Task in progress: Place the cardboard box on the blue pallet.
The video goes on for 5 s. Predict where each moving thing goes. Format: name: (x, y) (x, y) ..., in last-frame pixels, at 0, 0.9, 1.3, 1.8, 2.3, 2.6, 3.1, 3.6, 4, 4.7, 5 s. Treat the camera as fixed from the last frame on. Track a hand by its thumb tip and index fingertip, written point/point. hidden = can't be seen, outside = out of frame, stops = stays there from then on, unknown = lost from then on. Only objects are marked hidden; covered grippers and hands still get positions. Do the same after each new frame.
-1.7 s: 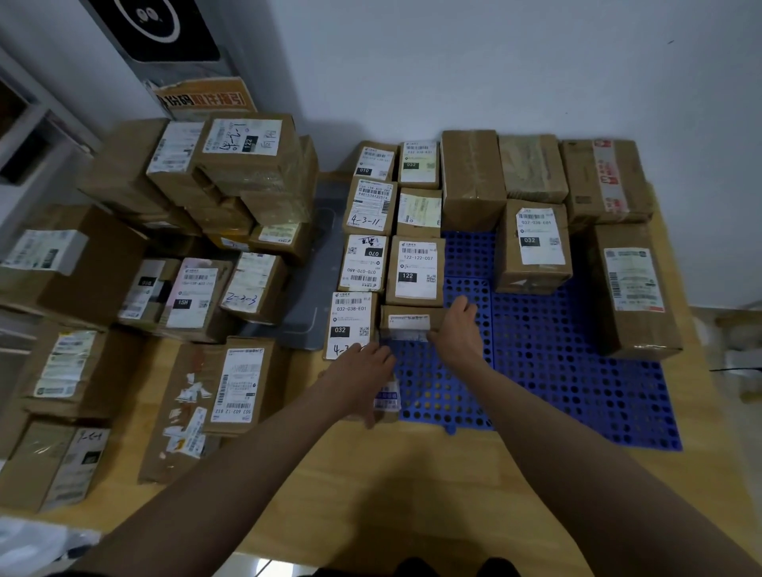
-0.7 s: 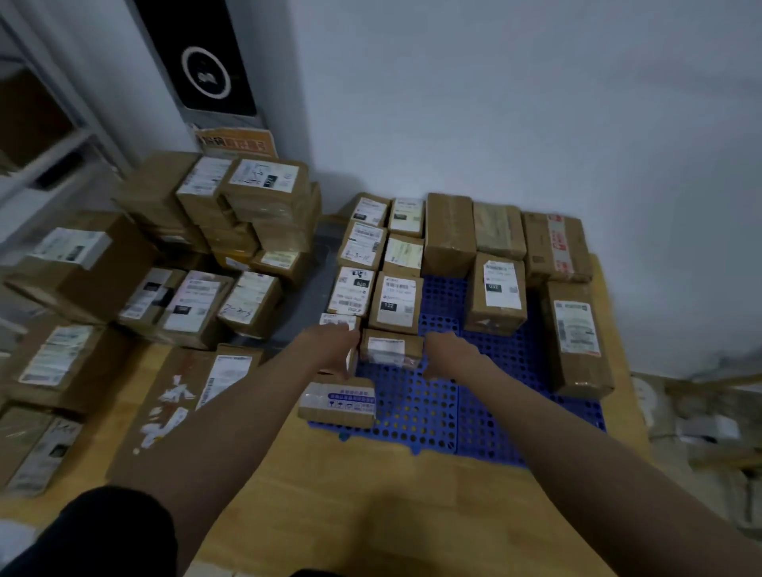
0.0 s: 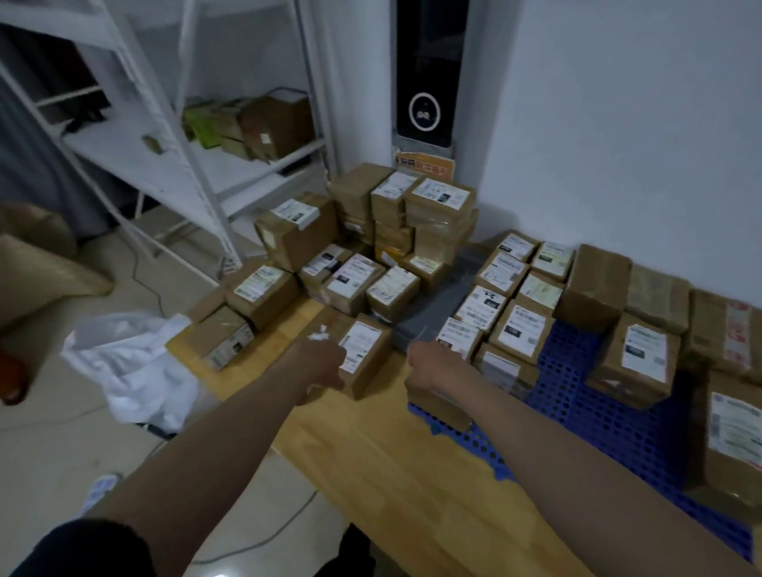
small cardboard box with long white label: (362, 351) (362, 351) (358, 350) (360, 364) (349, 374) (345, 401) (383, 463) (485, 551) (550, 536) (589, 357) (586, 341)
left hand: (343, 383)/(340, 355) (300, 359)/(308, 344) (327, 363)/(337, 348) (341, 383)/(347, 351) (310, 399)/(330, 357) (295, 426)/(326, 380) (327, 491)/(361, 442) outside/(458, 537) outside/(528, 522) (579, 395)/(568, 354) (572, 361)/(578, 335)
right hand: (415, 379)/(414, 366) (336, 374)/(346, 362) (351, 370)/(372, 358) (343, 382)/(369, 372) (333, 400)/(365, 378) (322, 446)/(362, 411) (358, 525)/(404, 478) outside outside/(596, 575) (604, 394)/(633, 363) (604, 378)/(618, 352)

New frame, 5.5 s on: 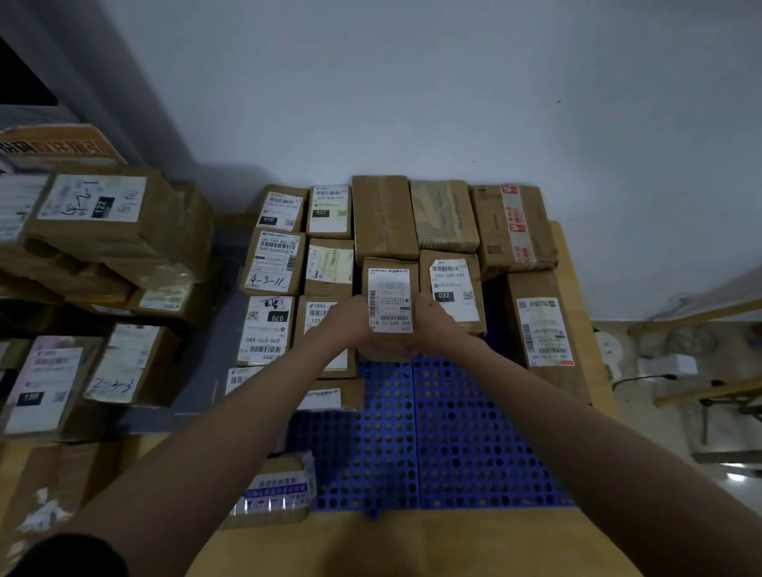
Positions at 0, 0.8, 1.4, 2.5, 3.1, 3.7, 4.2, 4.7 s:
left hand: (385, 336)/(375, 324) (347, 355)/(358, 321) (285, 512)/(276, 451) outside outside outside outside outside
right hand: (408, 347)/(418, 303) (418, 355)/(417, 325) (386, 475)/(387, 426) outside outside outside outside outside

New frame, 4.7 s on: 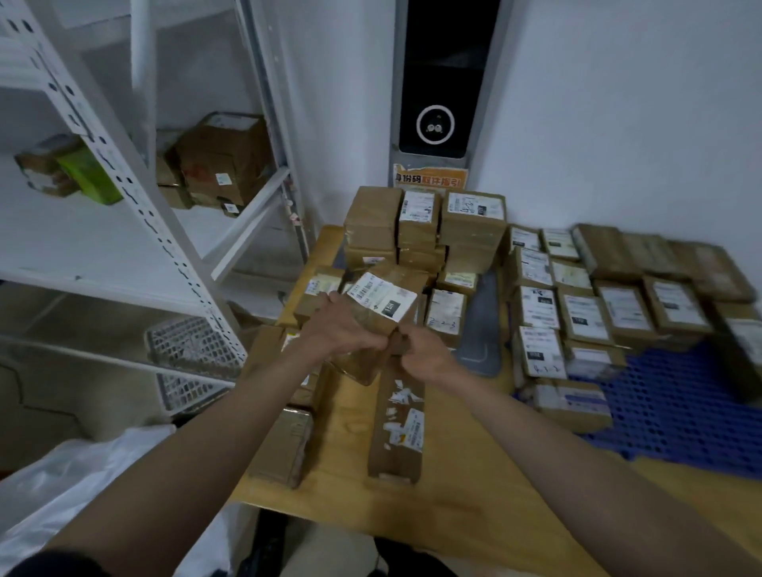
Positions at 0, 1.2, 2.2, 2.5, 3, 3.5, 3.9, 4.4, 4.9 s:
large taped cardboard box: (376, 315) (405, 385) (597, 477) (710, 534) outside outside outside outside outside
left hand: (391, 343)/(346, 294) (382, 417)/(353, 363) (584, 514)/(586, 454) outside/(683, 513) outside/(734, 450) outside outside outside/(737, 409) outside/(742, 412)
right hand: (399, 351)/(391, 336) (441, 404)/(457, 380) (646, 533)/(679, 491) outside outside outside outside outside outside

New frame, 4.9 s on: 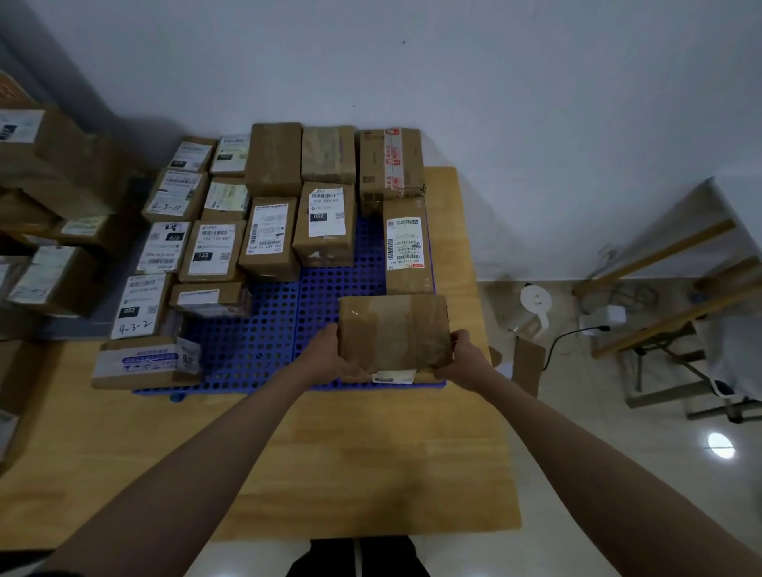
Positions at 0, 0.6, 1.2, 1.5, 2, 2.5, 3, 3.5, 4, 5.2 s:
left hand: (365, 372)/(345, 331) (340, 377)/(319, 317) (156, 429)/(144, 411) outside outside outside outside outside outside outside
right hand: (437, 377)/(451, 344) (458, 374)/(459, 328) (280, 372)/(263, 334) (132, 431)/(128, 394) outside outside outside outside/(6, 406) outside/(12, 399) outside

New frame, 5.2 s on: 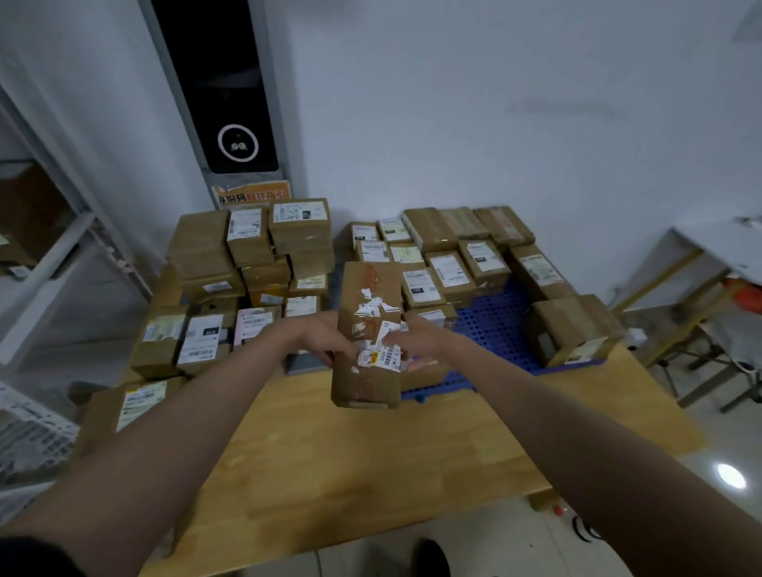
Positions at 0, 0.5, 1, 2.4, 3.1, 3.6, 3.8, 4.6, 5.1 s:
long cardboard box with torn labels: (369, 334) (478, 312) (501, 308) (459, 316) (488, 297) (510, 290) (517, 310) (505, 313) (503, 312)
left hand: (359, 358)/(365, 339) (472, 336)/(470, 322) (476, 329)/(457, 320) (425, 337)/(417, 318) (459, 314)/(449, 293) (492, 305)/(479, 314) (507, 330)/(498, 344) (518, 356)/(485, 334) (519, 359)/(479, 333)
right hand: (388, 339)/(387, 335) (492, 321)/(498, 298) (512, 316)/(501, 283) (472, 327)/(452, 304) (498, 293)/(476, 279) (519, 285)/(532, 272) (524, 312)/(536, 315) (517, 342)/(531, 318) (521, 342)/(530, 314)

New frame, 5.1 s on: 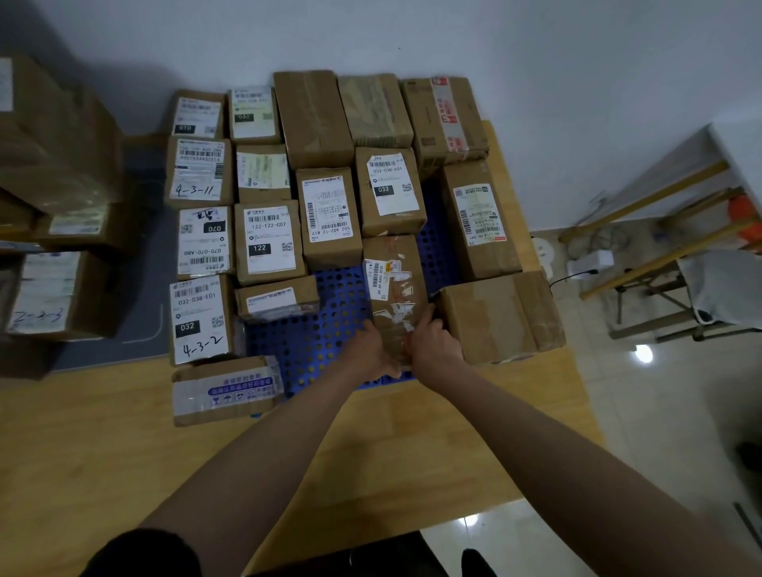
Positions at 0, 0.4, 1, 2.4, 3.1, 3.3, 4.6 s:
left hand: (400, 373)/(360, 317) (381, 373)/(356, 321) (274, 389)/(259, 341) outside outside outside outside
right hand: (409, 347)/(437, 300) (418, 340)/(427, 310) (366, 347)/(375, 332) outside outside outside outside/(43, 294)

